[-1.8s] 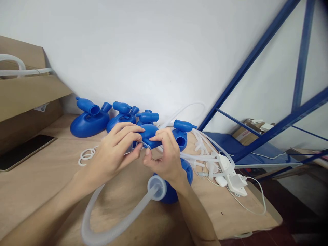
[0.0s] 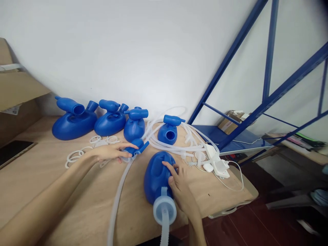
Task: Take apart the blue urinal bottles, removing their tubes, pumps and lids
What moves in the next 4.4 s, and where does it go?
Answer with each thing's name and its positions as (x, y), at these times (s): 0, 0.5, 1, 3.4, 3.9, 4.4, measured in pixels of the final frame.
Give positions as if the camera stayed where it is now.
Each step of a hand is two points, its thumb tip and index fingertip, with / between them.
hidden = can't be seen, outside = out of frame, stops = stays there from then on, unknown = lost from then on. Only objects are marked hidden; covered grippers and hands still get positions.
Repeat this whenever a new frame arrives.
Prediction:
blue urinal bottle: (159, 178) (158, 181) (157, 186) (184, 125) (181, 128) (181, 128)
blue pump attachment: (136, 147) (157, 161) (168, 166) (186, 114) (181, 115) (181, 115)
translucent tube with screw lid: (165, 210) (163, 208) (173, 214) (195, 117) (171, 121) (171, 121)
blue urinal bottle: (168, 135) (168, 135) (168, 135) (168, 135) (161, 133) (161, 132)
blue pump attachment: (173, 120) (173, 120) (173, 120) (173, 120) (173, 120) (188, 122)
translucent cap with strap: (127, 156) (136, 160) (149, 163) hidden hidden hidden
left hand: (135, 154)/(139, 148) (133, 159)/(159, 160) (155, 168)/(171, 163) (129, 152)/(134, 128) (115, 153)/(115, 146) (123, 145)/(120, 147)
right hand: (167, 173)/(163, 161) (163, 173)/(171, 160) (162, 178)/(166, 162) (185, 123)/(185, 122) (165, 138)/(168, 130) (157, 138)/(160, 125)

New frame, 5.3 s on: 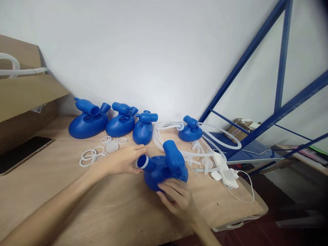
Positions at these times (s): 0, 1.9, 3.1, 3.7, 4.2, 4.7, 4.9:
blue urinal bottle: (164, 173) (167, 190) (179, 188) (180, 192) (176, 191) (172, 191) (173, 185)
blue pump attachment: (174, 157) (168, 158) (168, 162) (168, 173) (170, 166) (170, 160) (175, 157)
white sealing ring: (142, 161) (134, 173) (148, 204) (173, 240) (157, 214) (147, 197) (150, 185)
white sealing ring: (88, 154) (87, 155) (154, 158) hidden hidden (157, 152) (166, 145)
left hand: (140, 168)/(144, 160) (93, 156)/(94, 152) (153, 167)/(155, 149) (154, 195)/(169, 204) unknown
right hand: (161, 188)/(158, 176) (167, 192)/(176, 150) (178, 171)/(170, 153) (179, 185)/(162, 162) unknown

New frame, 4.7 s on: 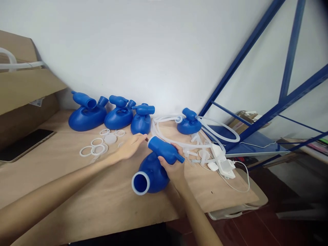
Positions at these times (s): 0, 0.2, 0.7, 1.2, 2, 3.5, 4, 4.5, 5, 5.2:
blue urinal bottle: (154, 173) (156, 168) (148, 170) (152, 163) (156, 165) (156, 167) (154, 167) (152, 170) stops
translucent tube with screw lid: (204, 154) (204, 154) (204, 154) (204, 154) (203, 155) (107, 142) (131, 155) (131, 160) stops
white sealing ring: (140, 183) (144, 173) (127, 161) (132, 146) (129, 152) (132, 155) hidden hidden hidden hidden
white sealing ring: (151, 141) (160, 135) (153, 135) (158, 132) (154, 133) hidden hidden hidden hidden hidden
right hand: (160, 155)/(171, 144) (163, 151)/(177, 142) (157, 157)/(168, 144) (157, 155)/(169, 140) (187, 153)/(184, 152) (179, 166)/(165, 139) (158, 169)/(167, 139) (155, 170)/(165, 140) (154, 169)/(164, 140) (154, 167)/(165, 140)

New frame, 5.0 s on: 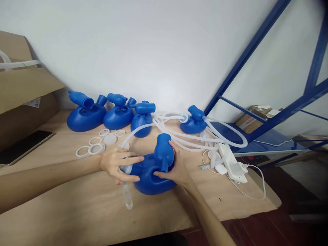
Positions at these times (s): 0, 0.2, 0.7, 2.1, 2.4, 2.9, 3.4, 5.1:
translucent tube with screw lid: (126, 166) (127, 168) (132, 158) (135, 159) (137, 158) (139, 154) (135, 155) hidden
left hand: (123, 184)/(137, 177) (123, 183)/(141, 166) (137, 154)/(138, 148) (145, 163)/(145, 163) (146, 162)/(142, 164) (145, 162)/(143, 159) (144, 161)/(141, 159) unknown
right hand: (154, 173)/(166, 141) (154, 172)/(167, 140) (154, 171)/(173, 142) stops

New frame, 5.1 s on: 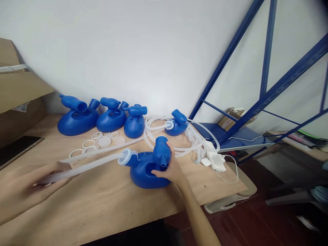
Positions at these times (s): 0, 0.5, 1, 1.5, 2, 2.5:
blue urinal bottle: (149, 171) (149, 171) (152, 177) (152, 177) (151, 171) (153, 175)
translucent tube with screw lid: hidden hidden (125, 172) (124, 172) (128, 162) (131, 174)
right hand: (151, 173)/(165, 141) (153, 173)/(164, 141) (157, 181)/(164, 143) (158, 181)/(163, 143) (158, 176)/(165, 139) (183, 169)/(181, 163)

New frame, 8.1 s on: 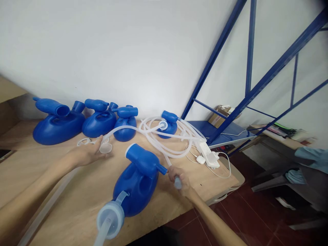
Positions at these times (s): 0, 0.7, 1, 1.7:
white sealing ring: (130, 149) (131, 149) (129, 150) (123, 158)
left hand: (109, 150)/(101, 135) (137, 149)/(145, 148) (136, 157)/(143, 146) (136, 170)/(141, 149)
right hand: (183, 172)/(175, 181) (173, 183)/(169, 177) (170, 179)/(165, 172) (170, 164)/(168, 166)

